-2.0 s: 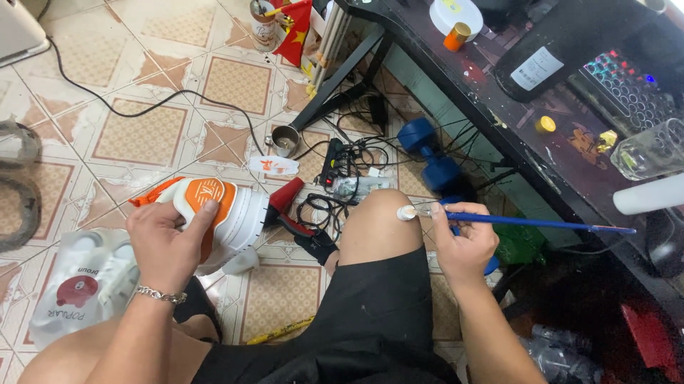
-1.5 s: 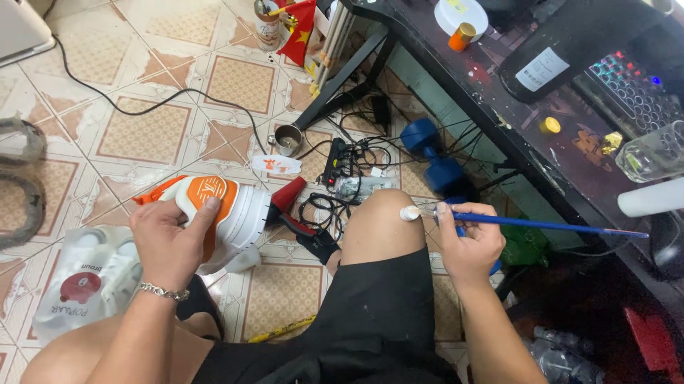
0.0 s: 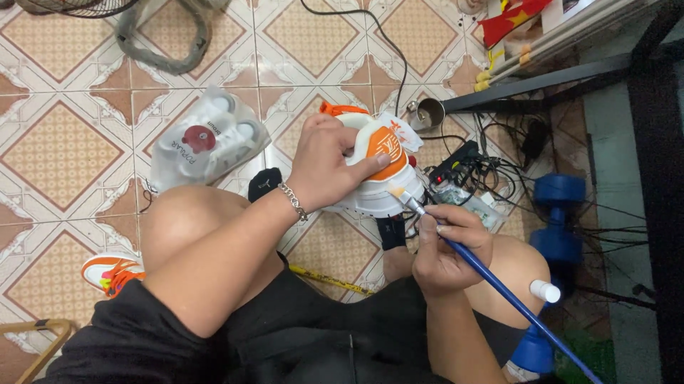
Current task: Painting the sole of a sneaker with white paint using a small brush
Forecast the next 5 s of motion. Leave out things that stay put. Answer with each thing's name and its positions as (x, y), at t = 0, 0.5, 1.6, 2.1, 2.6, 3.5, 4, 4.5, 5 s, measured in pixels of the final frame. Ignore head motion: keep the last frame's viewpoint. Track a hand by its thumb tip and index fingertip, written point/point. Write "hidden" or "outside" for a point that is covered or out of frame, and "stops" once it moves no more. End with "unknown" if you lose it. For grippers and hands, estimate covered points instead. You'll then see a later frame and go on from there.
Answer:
orange and white sneaker: (372, 165) (374, 166) (377, 167) (374, 161) (377, 165) (403, 169) (414, 165) (363, 184) (362, 177)
blue-handled paintbrush: (494, 283) (488, 282) (542, 280) (538, 277) (539, 298) outside outside outside outside
left hand: (386, 159)/(358, 165) (385, 161)/(357, 167) (388, 169)/(355, 168) (387, 172)/(355, 169) (389, 176)/(353, 170) (403, 208)/(363, 195) (378, 194)/(389, 182) (358, 170)/(354, 137) (366, 158)/(349, 129)
right hand: (428, 210)/(443, 236) (432, 210)/(440, 236) (463, 204)/(476, 234) (449, 205)/(466, 234) (447, 208)/(461, 237) (613, 292)/(621, 333) (627, 336)/(651, 360) (605, 321)/(619, 339) (599, 321)/(612, 338)

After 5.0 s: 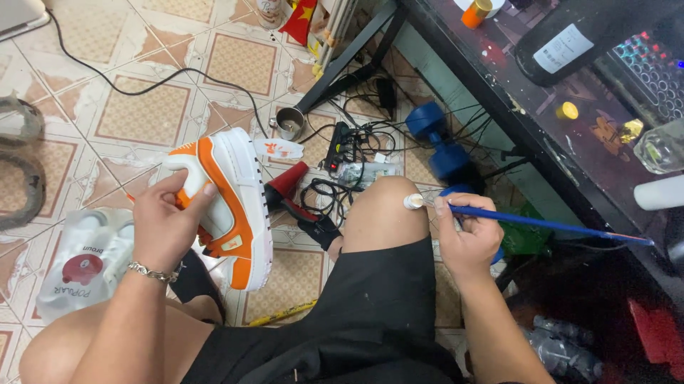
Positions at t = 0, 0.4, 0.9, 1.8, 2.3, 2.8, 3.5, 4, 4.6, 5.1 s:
orange and white sneaker: (224, 206) (216, 218) (222, 211) (226, 211) (226, 213) stops
blue-handled paintbrush: (534, 222) (530, 223) (410, 200) (337, 188) (334, 203) (341, 202) (330, 216) (328, 216) (336, 212) (340, 201)
left hand: (211, 189)/(187, 175) (200, 169)/(193, 177) (225, 140)/(207, 173) (224, 147)/(228, 166) (225, 150)/(228, 168) (226, 152)/(229, 168) (224, 150)/(229, 166) (223, 150)/(229, 169) (227, 154)/(232, 169) (228, 155)/(232, 172)
right hand: (441, 197)/(454, 203) (455, 197)/(466, 200) (343, 177)/(363, 182) (265, 173)/(283, 180) (257, 192)/(274, 200) (261, 192)/(279, 200) (254, 205)/(275, 215) (254, 205)/(272, 215) (263, 198)/(282, 205) (266, 181)/(284, 190)

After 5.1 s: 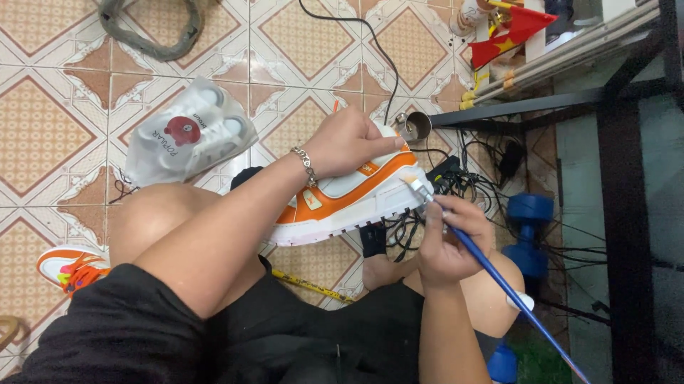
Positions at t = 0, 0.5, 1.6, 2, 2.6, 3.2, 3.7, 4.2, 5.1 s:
blue-handled paintbrush: (497, 279) (495, 274) (488, 277) (487, 273) (472, 291) (508, 271) (470, 282) (488, 285) outside
left hand: (394, 143)/(381, 158) (392, 142)/(380, 155) (394, 150)/(373, 166) (391, 148)/(368, 167) (391, 146)/(369, 165) (391, 145)/(370, 165) (387, 139)/(369, 160) (383, 130)/(361, 157) (340, 137)/(328, 178)
right hand: (430, 203)/(441, 223) (435, 199)/(446, 219) (428, 192)/(431, 212) (422, 196)/(424, 212) (417, 204)/(419, 223) (439, 196)/(450, 216) (409, 203)/(414, 223) (408, 209)/(418, 231) (598, 348)/(604, 374)

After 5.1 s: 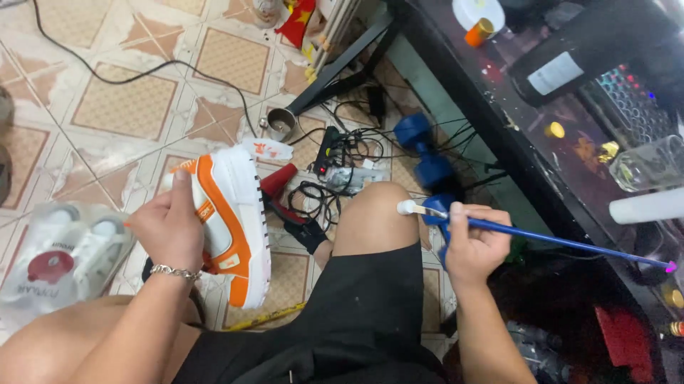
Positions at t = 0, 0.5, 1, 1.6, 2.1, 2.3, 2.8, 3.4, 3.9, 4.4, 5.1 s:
blue-handled paintbrush: (540, 238) (524, 238) (518, 241) (453, 231) (352, 211) (346, 213) (342, 233) (337, 240) (337, 236) (340, 228) (347, 219)
left hand: (179, 177)/(194, 217) (178, 177)/(196, 215) (182, 177)/(197, 219) (211, 160)/(201, 199) (229, 153)/(226, 181) (226, 150)/(222, 186) (231, 148)/(196, 187) stops
right hand: (460, 202)/(473, 217) (441, 200)/(451, 214) (438, 199)/(446, 215) (387, 198)/(409, 206) (280, 196)/(299, 203) (274, 198)/(291, 205) (272, 213)/(286, 216) (268, 218)/(284, 221) (272, 212)/(287, 214) (275, 206)/(291, 209) (280, 198)/(296, 201)

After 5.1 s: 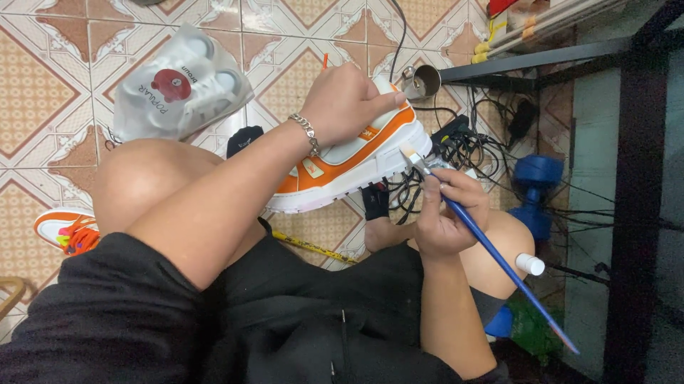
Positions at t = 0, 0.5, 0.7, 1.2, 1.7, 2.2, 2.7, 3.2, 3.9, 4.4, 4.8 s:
blue-handled paintbrush: (492, 250) (500, 248) (505, 247) (522, 251) (511, 254) (525, 245) (543, 241) (538, 254) (492, 280) (438, 285) (437, 276)
left hand: (405, 95)/(350, 112) (407, 98)/(349, 112) (407, 100)/(349, 113) (407, 105)/(347, 118) (404, 102)/(345, 113) (398, 109)/(354, 131) (391, 116)/(348, 132) (389, 122)/(345, 134) (390, 107)/(353, 129) (385, 93)/(356, 123) (383, 92)/(358, 122)
right hand: (434, 179)/(447, 193) (441, 181)/(457, 197) (445, 181)/(459, 196) (457, 181)/(473, 196) (439, 183)/(452, 197) (455, 180)/(470, 204) (469, 177)/(482, 198) (466, 184)/(480, 207) (407, 193)/(420, 221) (377, 191)/(384, 209) (392, 191)/(394, 205)

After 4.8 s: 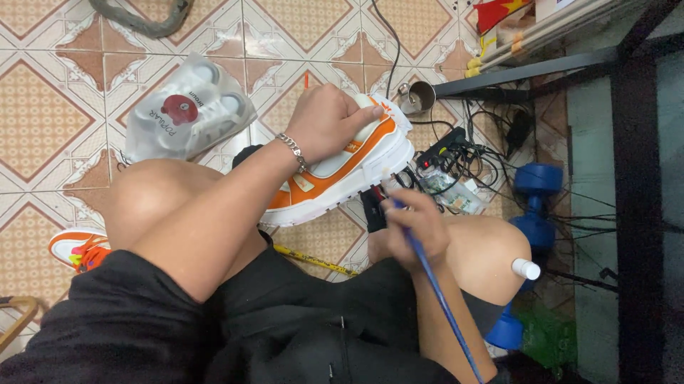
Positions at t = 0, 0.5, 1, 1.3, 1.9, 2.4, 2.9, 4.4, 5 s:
orange and white sneaker: (337, 166) (336, 164) (337, 165) (337, 160) (323, 79) (328, 2) (326, 48) (362, 138) (359, 148)
blue-handled paintbrush: (432, 279) (457, 273) (444, 262) (462, 259) (490, 268) (486, 262) (550, 319) outside (641, 371)
left hand: (374, 107)/(352, 136) (367, 95)/(349, 131) (367, 93)/(348, 130) (361, 87)/(343, 125) (316, 113)/(301, 78) (316, 74)/(325, 69) (323, 101)/(318, 52) (346, 118)/(337, 107) (349, 110)/(323, 110)
right hand: (385, 199)/(388, 213) (384, 200)/(389, 218) (385, 192)/(389, 212) (381, 196)/(391, 216) (439, 192)/(448, 214) (460, 225)/(468, 235) (541, 287)/(552, 309) (575, 302)/(600, 304) (608, 319)/(627, 338)

